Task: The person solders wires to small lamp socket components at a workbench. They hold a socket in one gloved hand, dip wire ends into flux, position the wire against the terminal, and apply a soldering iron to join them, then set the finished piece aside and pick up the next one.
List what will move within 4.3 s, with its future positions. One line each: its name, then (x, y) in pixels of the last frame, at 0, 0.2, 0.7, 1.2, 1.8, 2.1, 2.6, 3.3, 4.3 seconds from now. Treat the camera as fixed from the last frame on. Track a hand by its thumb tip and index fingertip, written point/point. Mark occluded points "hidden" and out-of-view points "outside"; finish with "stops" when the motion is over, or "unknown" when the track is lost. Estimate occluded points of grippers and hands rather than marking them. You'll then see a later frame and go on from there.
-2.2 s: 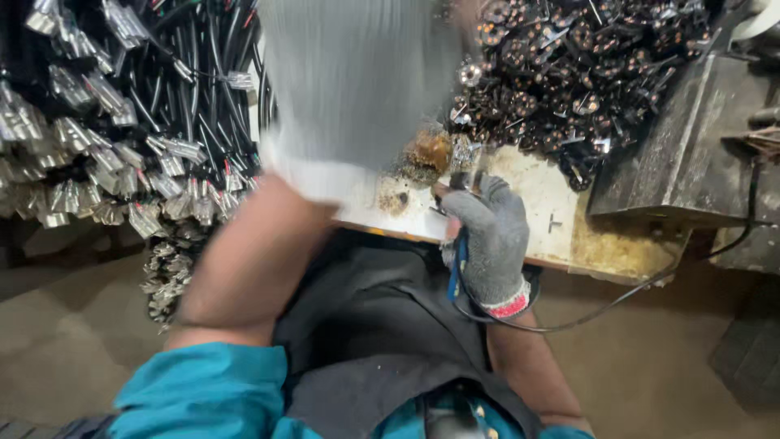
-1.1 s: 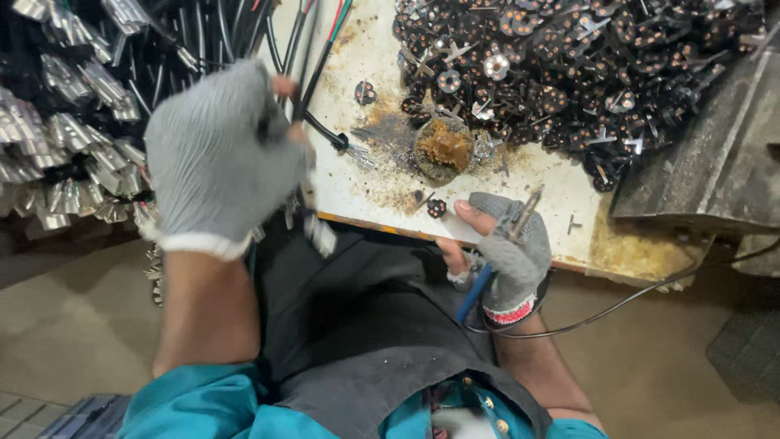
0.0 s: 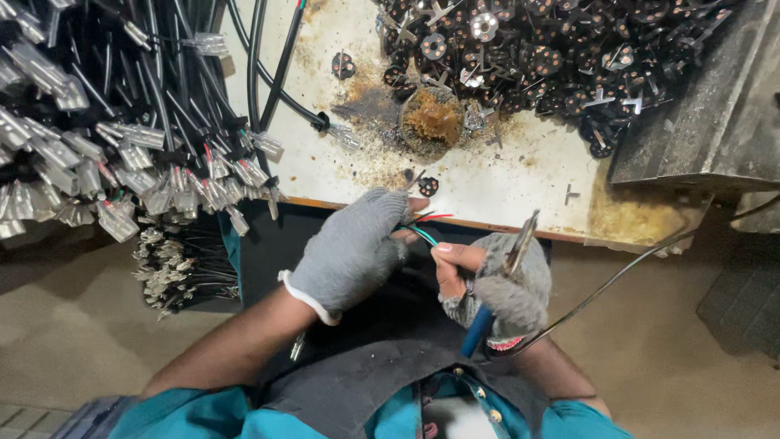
blue-handled soldering iron: (500, 287) (518, 259) (521, 252) (504, 244) (501, 247) (496, 244) (505, 240) (500, 236) (501, 225)
black cable with red and green wires: (400, 229) (393, 232) (413, 237) (413, 243) (413, 239) (413, 243) (392, 226) (394, 226) (400, 227)
left hand: (414, 242)/(419, 201) (415, 257)/(422, 226) (418, 248)/(422, 233) (406, 260)/(414, 238) (410, 251)/(413, 239) (404, 253)/(417, 242) (410, 241)/(401, 226) (418, 240)/(410, 226) (426, 242)/(415, 229)
right hand: (444, 258)/(446, 252) (441, 250)/(451, 242) (446, 244)/(455, 239) (437, 248)/(444, 242) (431, 242)/(434, 237) (433, 243)/(479, 215) (434, 235)/(444, 228) (432, 236)/(441, 229) (437, 231)/(447, 219)

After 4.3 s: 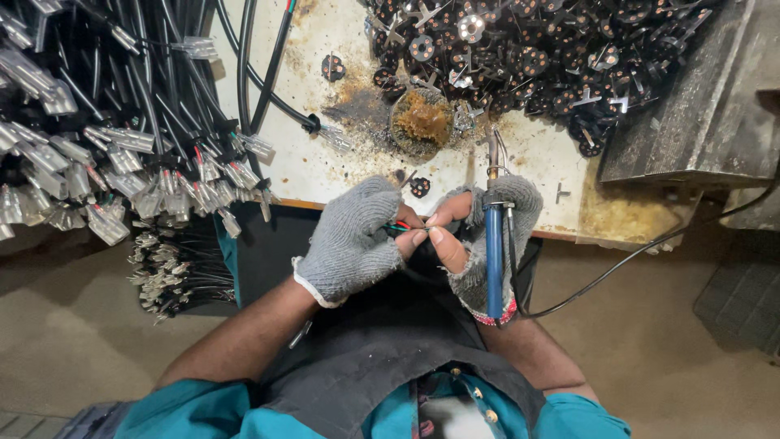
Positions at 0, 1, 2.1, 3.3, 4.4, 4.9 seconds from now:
blue-handled soldering iron: (494, 223) (476, 202) (471, 241) (453, 267) stops
black cable with red and green wires: (394, 227) (364, 124) (401, 200) (408, 201) stops
left hand: (420, 241)/(409, 228) (387, 133)/(374, 121) (401, 204)/(400, 189) (407, 204)/(400, 188) (406, 205)/(401, 188) (407, 211)/(402, 188)
right hand: (431, 230)/(440, 217) (437, 179)/(442, 175) (443, 259)/(462, 213) (432, 252)/(447, 270) (426, 245)/(440, 269) (435, 254)/(436, 241)

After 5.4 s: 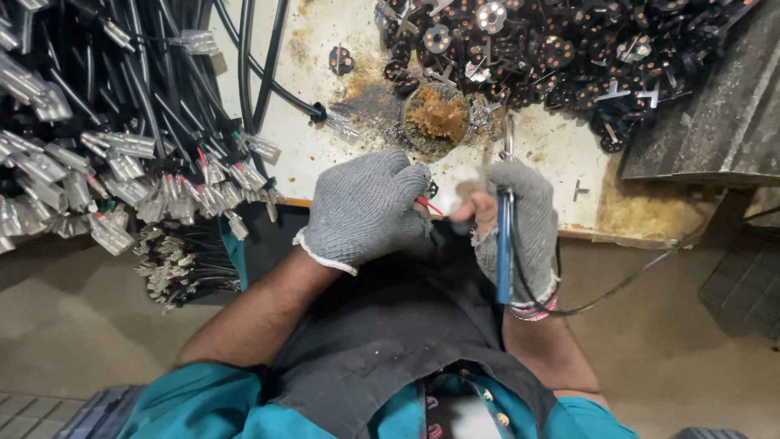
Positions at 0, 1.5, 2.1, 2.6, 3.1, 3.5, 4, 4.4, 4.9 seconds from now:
blue-handled soldering iron: (505, 207) (520, 220) (509, 225) (510, 225) (512, 220) (518, 231) (533, 197) (528, 199) (521, 202)
black cable with red and green wires: (419, 201) (408, 213) (411, 214) (413, 214) (407, 218) (406, 214) (365, 131) (371, 125) (367, 125)
round black socket with metal tab: (431, 189) (434, 202) (430, 181) (426, 170) (433, 173) (428, 169) (369, 73) (381, 72) (384, 75)
left hand: (422, 210)/(414, 189) (423, 223)/(416, 203) (423, 221)/(415, 214) (411, 224)/(404, 217) (428, 232)/(425, 219) (428, 226)/(417, 216) (393, 138)/(376, 126) (398, 132)/(382, 119) (398, 130)/(383, 121)
right hand: (475, 192)/(498, 170) (455, 211)/(516, 200) (440, 221)/(502, 202) (440, 220)/(480, 205) (446, 229)/(509, 201) (448, 225)/(481, 205) (472, 175)/(505, 175) (466, 181)/(520, 170) (468, 182)/(498, 174)

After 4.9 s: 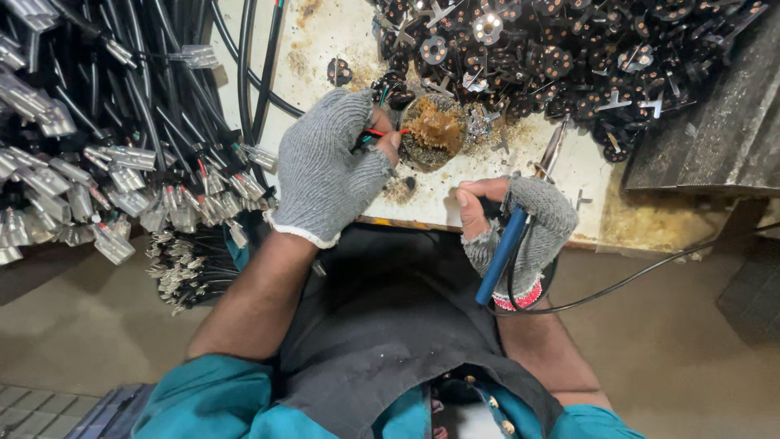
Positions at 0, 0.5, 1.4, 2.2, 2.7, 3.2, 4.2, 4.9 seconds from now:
blue-handled soldering iron: (520, 213) (516, 213) (511, 238) (475, 219) (473, 222) (484, 266) (474, 273) (463, 276)
black cable with red and green wires: (366, 137) (369, 136) (403, 240) (400, 208) (416, 204) stops
round black socket with metal tab: (383, 87) (379, 87) (445, 214) (424, 195) stops
left hand: (396, 141)/(381, 132) (395, 138)/(379, 129) (418, 267)/(412, 255) (416, 214)/(408, 196) (420, 204)/(411, 190) (418, 201)/(410, 195) (415, 209)/(406, 196) (418, 210)/(409, 195)
right hand: (467, 193)/(497, 185) (464, 190)/(473, 193) (443, 227)/(450, 212) (421, 215)/(443, 194) (423, 212)/(439, 190) (450, 261)/(461, 238) (462, 238)/(465, 237) (445, 256)/(455, 276)

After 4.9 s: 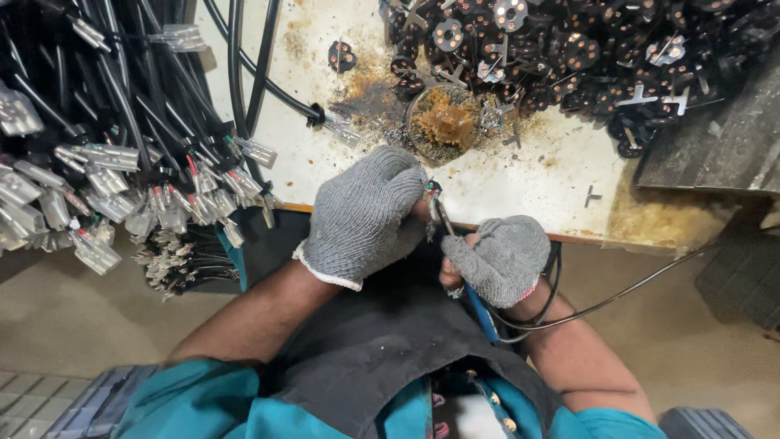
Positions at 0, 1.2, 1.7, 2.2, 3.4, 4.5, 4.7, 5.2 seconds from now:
blue-handled soldering iron: (464, 268) (621, 141) (543, 218) (523, 231) (491, 200) (512, 229) (503, 228) (508, 233)
round black socket with metal tab: hidden hidden (479, 196) (462, 200) (458, 173) stops
right hand: (446, 248)/(456, 268) (581, 106)/(630, 92) (493, 193)/(527, 187) (489, 218)/(477, 199) (452, 182)/(473, 166) (454, 194)/(466, 179) (442, 219)/(460, 184) (437, 210)/(462, 179)

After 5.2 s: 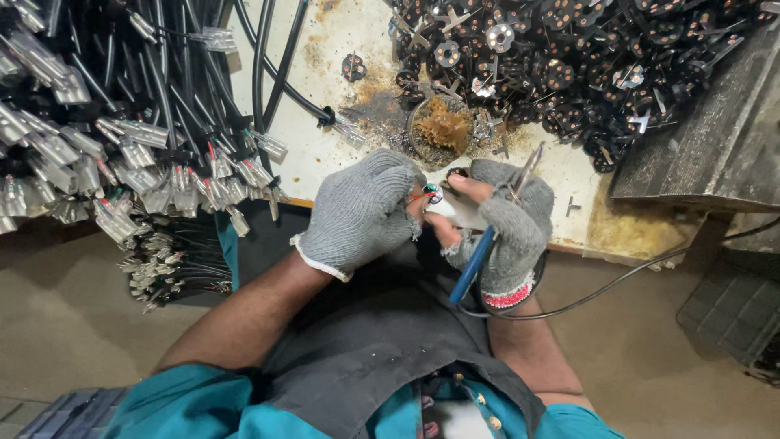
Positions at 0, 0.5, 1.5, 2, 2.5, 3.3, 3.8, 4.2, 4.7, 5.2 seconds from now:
blue-handled soldering iron: (496, 226) (497, 231) (495, 231) (531, 226) (485, 215) (482, 217) (521, 272) (495, 273) (498, 282) (512, 270)
black cable with red and green wires: (414, 196) (414, 205) (416, 205) (388, 223) hidden hidden hidden hidden hidden hidden
black cable with red and green wires: (283, 73) (283, 73) (283, 73) (283, 73) hidden hidden (403, 264) (387, 269) (411, 271) (408, 280)
round black socket with metal tab: (434, 193) (432, 206) (438, 203) (461, 182) hidden hidden hidden hidden hidden hidden
round black socket with metal tab: (457, 177) (457, 177) (457, 177) (457, 178) (456, 179) (443, 189) stops
left hand: (424, 202)/(414, 189) (421, 219)/(416, 199) (413, 215)/(414, 193) (378, 235)/(379, 218) outside (47, 81)/(82, 49) (390, 279)/(393, 272) (409, 293)/(402, 266) (416, 262)/(403, 270) (432, 318)/(416, 289)
right hand: (432, 204)/(456, 175) (487, 206)/(455, 204) (436, 214)/(452, 188) (453, 212)/(504, 187) (466, 199)/(463, 177) (437, 195)/(453, 185) (448, 262)/(455, 245) (430, 265)/(429, 255) (436, 268)/(435, 258) (441, 279)/(449, 267)

